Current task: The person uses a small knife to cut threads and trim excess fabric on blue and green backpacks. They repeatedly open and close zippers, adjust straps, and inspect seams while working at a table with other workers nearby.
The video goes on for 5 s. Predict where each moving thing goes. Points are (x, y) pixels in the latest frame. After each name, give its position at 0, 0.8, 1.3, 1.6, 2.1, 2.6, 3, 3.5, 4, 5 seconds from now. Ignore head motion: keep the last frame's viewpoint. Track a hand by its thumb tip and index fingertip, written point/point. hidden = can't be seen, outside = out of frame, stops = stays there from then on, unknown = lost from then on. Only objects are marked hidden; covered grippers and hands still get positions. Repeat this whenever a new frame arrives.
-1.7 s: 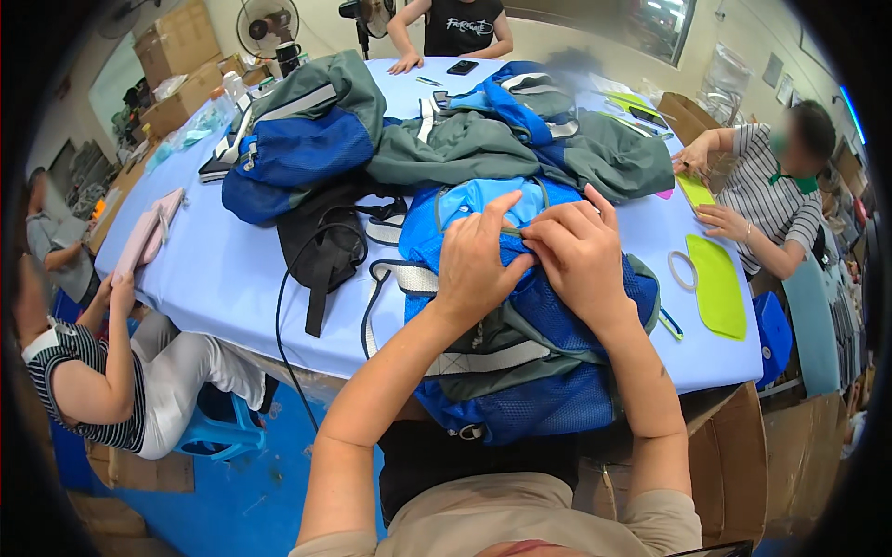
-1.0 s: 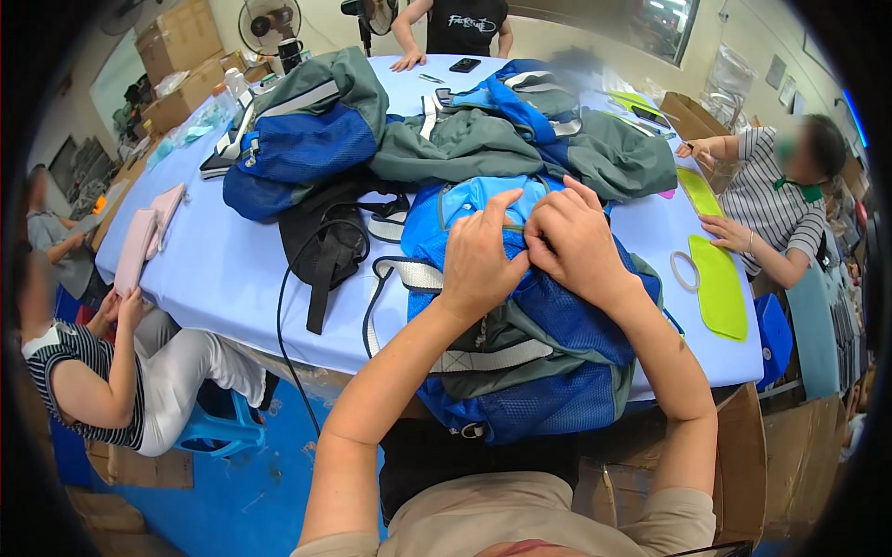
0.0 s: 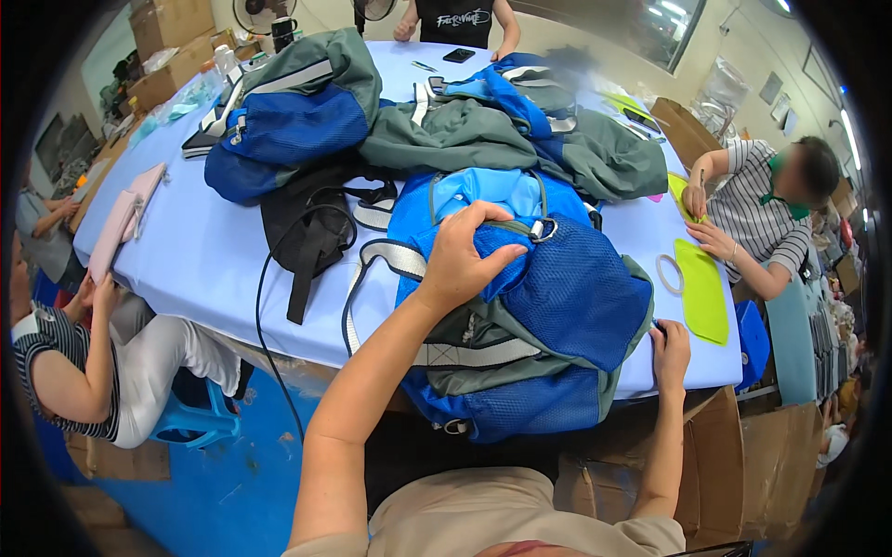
metal thread snips: (655, 326) (559, 246) (547, 242) (547, 243) (547, 243) (545, 244) (541, 242) (537, 239) (538, 240) (601, 208)
left hand: (519, 251)/(507, 221) (515, 249)/(502, 239) (515, 251)/(502, 240) (515, 250)/(502, 240) (515, 251)/(502, 240) (515, 252)/(502, 242) (514, 252)/(500, 241) (517, 255)/(499, 238) (516, 255)/(498, 238) (455, 303)/(403, 224)
right hand: (657, 333)/(665, 322) (566, 258)/(591, 243) (550, 253)/(576, 240) (548, 253)/(575, 239) (549, 253)/(575, 239) (546, 251)/(572, 239) (544, 251)/(571, 237) (540, 248)/(567, 235) (541, 249)/(566, 236) (584, 211)/(589, 221)

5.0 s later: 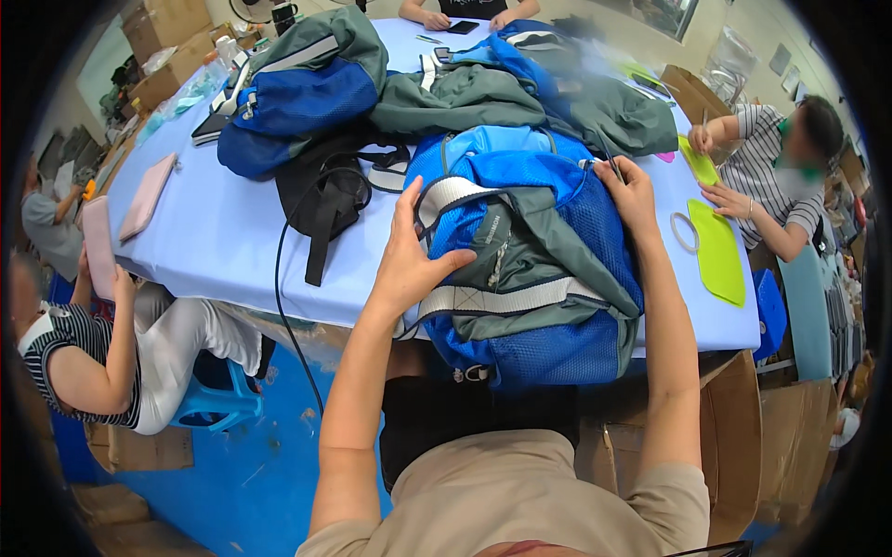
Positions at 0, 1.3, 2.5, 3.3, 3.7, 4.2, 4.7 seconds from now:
blue and green duffel bag: (530, 272) (554, 62) (542, 121) (560, 125) (559, 124) (560, 125) (560, 135)
metal thread snips: (612, 162) hidden (618, 210) (650, 228) (648, 227) (640, 224) (650, 235)
left hand: (472, 255)/(418, 180) (386, 71)/(411, 5) (532, 217)/(546, 183) (602, 166)/(590, 188) (598, 168)/(585, 188) (603, 173)/(591, 191) (568, 226)/(578, 232)
right hand: (596, 166)/(601, 177) (749, 103)/(748, 74) (584, 215)/(593, 192) (651, 242)/(668, 219) (650, 242)/(665, 219) (643, 239)/(659, 223) (641, 239)/(614, 242)

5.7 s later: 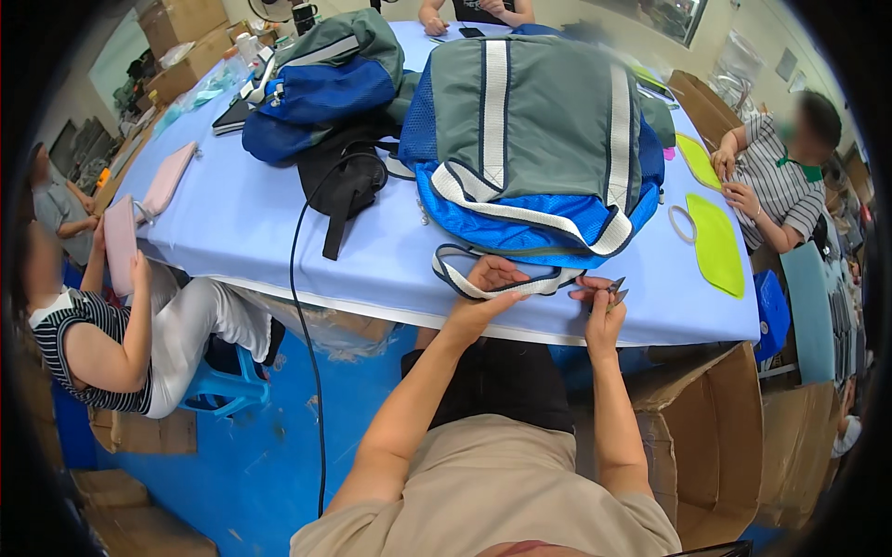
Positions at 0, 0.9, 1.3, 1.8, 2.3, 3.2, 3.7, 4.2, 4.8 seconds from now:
blue and green duffel bag: (532, 142) (538, 148) (534, 153) (534, 152) (536, 160) (532, 173) (554, 81) (342, 16) (304, 94)
metal thread snips: (610, 291) (599, 306) (605, 303) (609, 306) (644, 308) (674, 290) (681, 292) (677, 293) (671, 282)
left hand: (518, 296)/(513, 269) (517, 299)/(517, 268) (506, 295)/(502, 261) (511, 301)/(506, 263) (510, 316)/(515, 299) (447, 249)/(457, 243) (538, 10)/(543, 11) (244, 15)/(204, 17) (303, 61)/(302, 46)
right hand: (600, 287)/(586, 280) (585, 293)/(586, 287) (586, 294)/(590, 282) (592, 294)/(594, 287) (635, 291)/(625, 282) (672, 273)/(658, 265) (679, 277)/(666, 270) (677, 278)/(661, 275) (665, 269)/(651, 270)

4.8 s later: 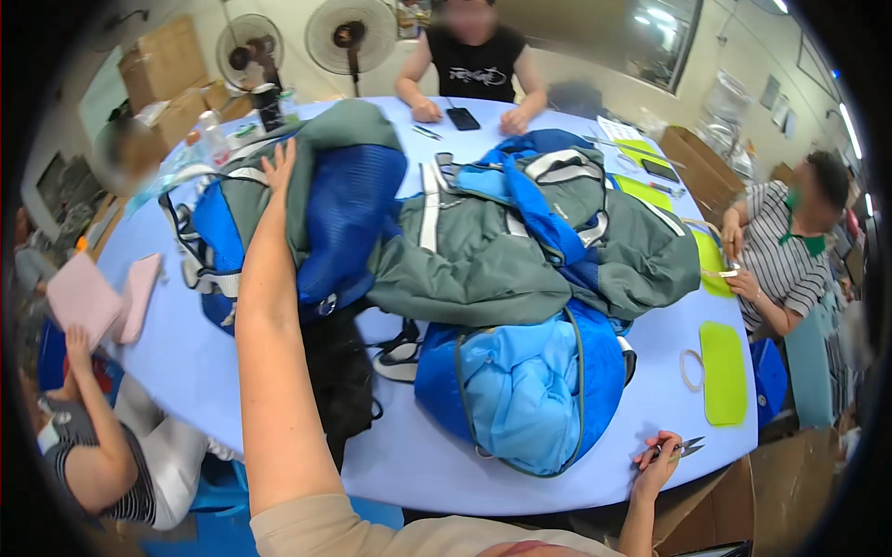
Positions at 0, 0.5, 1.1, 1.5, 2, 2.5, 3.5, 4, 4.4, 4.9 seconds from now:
blue and green duffel bag: (295, 209) (337, 212) (324, 207) (329, 217) stops
blue and green duffel bag: (544, 188) (544, 188) (581, 196) (609, 188) (578, 213) (552, 303) (561, 340) (647, 272) (657, 281) (679, 286)
metal thread snips: (680, 448) (658, 362) (613, 254) (652, 179) (705, 201) (659, 282) (567, 246) (734, 149) (795, 208) (816, 188)
left hand: (294, 160)/(293, 141) (326, 122)/(348, 134) (370, 185)/(358, 185) (588, 226)/(574, 167) (482, 175)/(531, 178) (507, 380)/(508, 382) (586, 433)/(608, 418) (567, 387)/(583, 367) (570, 261)/(571, 210) (779, 169)/(776, 156)
right hand: (677, 437)/(662, 435) (606, 240)/(605, 226) (593, 253)/(590, 258) (630, 176)/(609, 176) (689, 203)/(667, 185) (645, 276)/(635, 268) (574, 263)/(557, 242) (711, 152)/(705, 140) (768, 212)/(761, 190) (799, 177)/(782, 171)

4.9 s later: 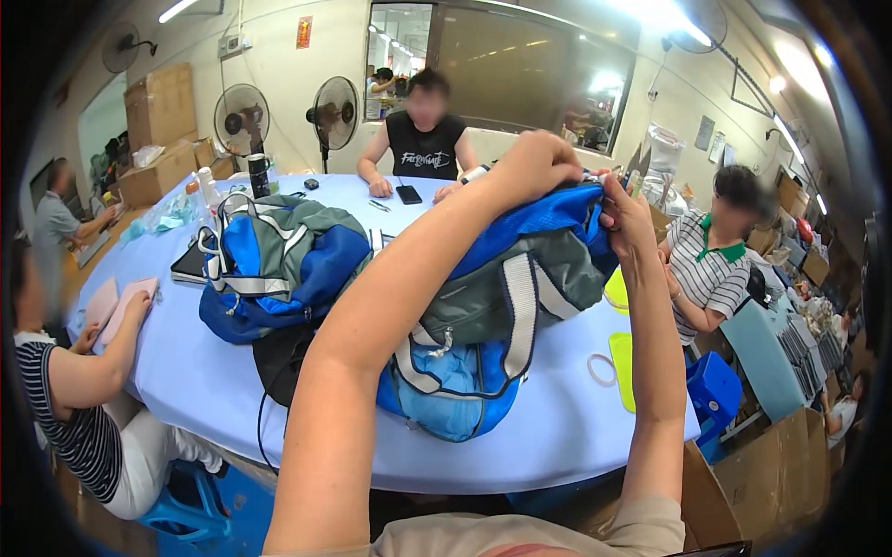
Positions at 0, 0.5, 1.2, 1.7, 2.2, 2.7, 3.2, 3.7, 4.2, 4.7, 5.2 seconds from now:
blue and green duffel bag: (509, 265) (549, 277) (550, 292) (546, 298) (626, 326) (625, 367) (612, 360) (607, 360) (595, 379) (587, 377) (583, 381)
metal thread snips: (631, 177) (690, 252) (683, 274) (676, 292) (737, 306) (693, 443) (683, 431) (666, 429) (665, 441) (660, 452) (655, 458)
left hand: (578, 174)/(579, 166) (420, 242)/(414, 241) (418, 273)/(408, 264) (516, 310)/(544, 297) (575, 297)/(589, 266) (596, 317)/(617, 309) (584, 330)/(607, 324) (580, 329)/(605, 316) (648, 371)/(636, 367) (553, 294)/(543, 285) (549, 300)/(540, 288)
right hand: (610, 174)/(600, 177) (678, 233)/(668, 238) (672, 267)/(666, 265) (672, 268)/(660, 271) (709, 301)/(714, 310) (709, 424)/(698, 428) (696, 416)/(688, 415) (683, 414)/(672, 413) (663, 435)/(653, 436) (656, 447)/(645, 450) (652, 453)/(640, 456)

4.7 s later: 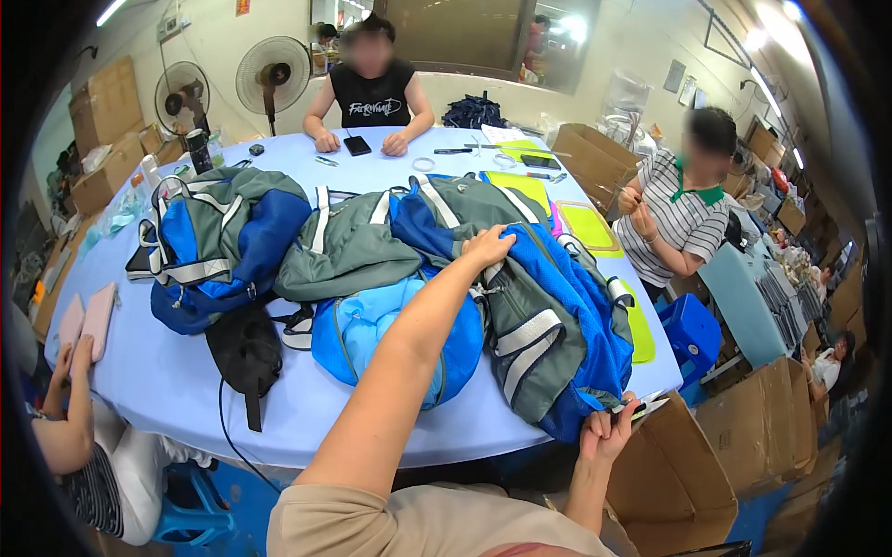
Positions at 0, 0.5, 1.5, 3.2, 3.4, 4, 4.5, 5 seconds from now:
blue and green duffel bag: (557, 327) (553, 331) (544, 331) (471, 165) (451, 180) (505, 235) (421, 233) (446, 252)
metal thread snips: (643, 408) (638, 415) (624, 412) (552, 218) (531, 190) (465, 333) (590, 305) (565, 276)
left hand: (514, 238)/(502, 228) (509, 244)/(499, 231) (487, 193)/(497, 213) (339, 310)/(338, 301) (336, 310)/(337, 302) (464, 285)/(475, 249) (306, 196)/(317, 191) (519, 210)/(525, 190)
right hand: (638, 402)/(626, 407) (634, 409)/(622, 412) (622, 407)/(608, 411) (545, 213)/(543, 215) (512, 198)/(507, 201) (453, 333)/(438, 317) (579, 297)/(574, 281) (540, 267)/(541, 268)

